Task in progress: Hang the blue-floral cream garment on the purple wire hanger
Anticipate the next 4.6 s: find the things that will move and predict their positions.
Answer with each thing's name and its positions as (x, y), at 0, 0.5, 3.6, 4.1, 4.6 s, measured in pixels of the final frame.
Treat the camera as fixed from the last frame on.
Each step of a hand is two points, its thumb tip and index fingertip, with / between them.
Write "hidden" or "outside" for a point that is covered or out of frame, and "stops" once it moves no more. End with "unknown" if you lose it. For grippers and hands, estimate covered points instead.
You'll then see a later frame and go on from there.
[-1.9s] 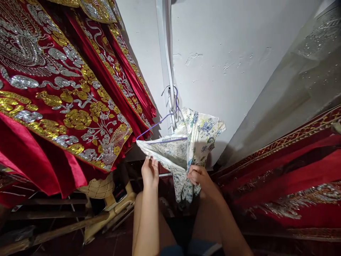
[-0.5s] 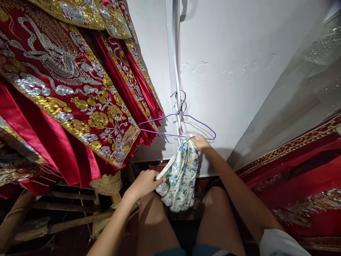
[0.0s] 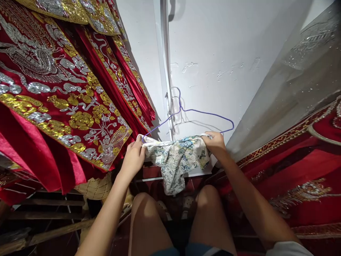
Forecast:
blue-floral cream garment: (175, 160) (175, 163) (160, 163) (160, 166) (166, 161)
purple wire hanger: (184, 122) (179, 127) hidden (169, 130) (167, 126)
left hand: (145, 147)/(147, 146) (150, 131)/(154, 130) unknown
right hand: (203, 137)/(209, 141) (195, 145)/(198, 149) (210, 185)/(187, 174) (180, 179)/(181, 190) (182, 185)/(183, 187)

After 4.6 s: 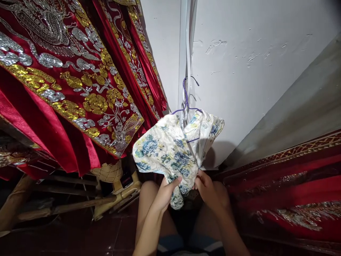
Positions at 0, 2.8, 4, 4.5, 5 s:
blue-floral cream garment: (177, 153) (198, 191) (184, 160) (195, 152) (197, 158)
purple wire hanger: (186, 119) (186, 119) (197, 122) (190, 114) (186, 112)
right hand: (193, 179)/(194, 182) (198, 156)/(189, 172) (209, 148)/(208, 149) (231, 133)/(234, 134) unknown

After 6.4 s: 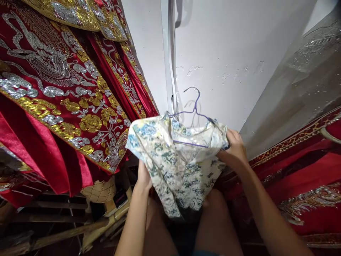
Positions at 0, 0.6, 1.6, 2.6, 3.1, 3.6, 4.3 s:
blue-floral cream garment: (178, 162) (171, 159) (180, 158) (170, 152) (186, 166) (196, 195) (170, 176)
purple wire hanger: (193, 122) (179, 127) (179, 127) (177, 129) (180, 128) stops
left hand: (138, 154)/(161, 151) (168, 176)/(165, 169) (182, 182)/(182, 188) (130, 133)/(132, 135) (167, 152)/(168, 156) (196, 169)/(199, 163) (139, 170)/(138, 175)
right hand: (211, 147)/(217, 128) (185, 182)/(185, 183) (184, 132)/(183, 138) (179, 159)/(183, 165) (189, 172)/(191, 180) unknown

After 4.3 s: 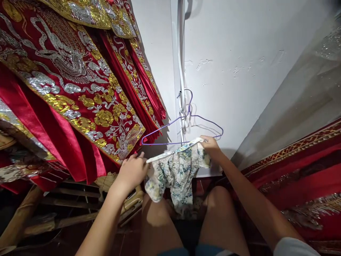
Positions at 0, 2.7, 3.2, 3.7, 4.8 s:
blue-floral cream garment: (177, 171) hidden hidden (177, 156) (187, 152)
right hand: (200, 141)/(202, 144) (220, 179)/(201, 169) (215, 179)/(200, 175) (189, 179)/(191, 180) (187, 169)/(187, 179)

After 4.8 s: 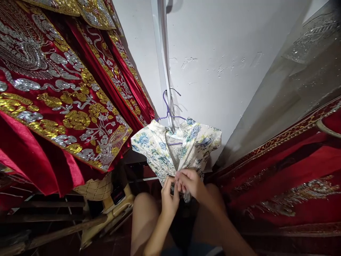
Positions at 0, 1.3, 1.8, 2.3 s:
blue-floral cream garment: (176, 153) (177, 147) (181, 159) (181, 197)
purple wire hanger: (170, 124) (169, 123) (159, 124) (159, 124)
right hand: (175, 170)/(176, 180) (177, 163)/(180, 173) (186, 172)/(188, 182) unknown

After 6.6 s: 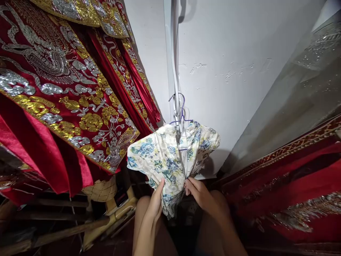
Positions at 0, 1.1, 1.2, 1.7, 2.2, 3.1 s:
blue-floral cream garment: (172, 156) (178, 155) (181, 155) (183, 157) (185, 160) (190, 154)
left hand: (164, 178)/(167, 174) (181, 187)/(181, 181) (182, 185)/(185, 184) (185, 185)/(186, 189) (183, 142)/(185, 136) (155, 154)/(156, 153)
right hand: (185, 180)/(188, 192) (180, 185)/(184, 192) (181, 185)/(185, 191) (186, 140)/(188, 144) (187, 140)/(191, 147) (186, 175)/(189, 182)

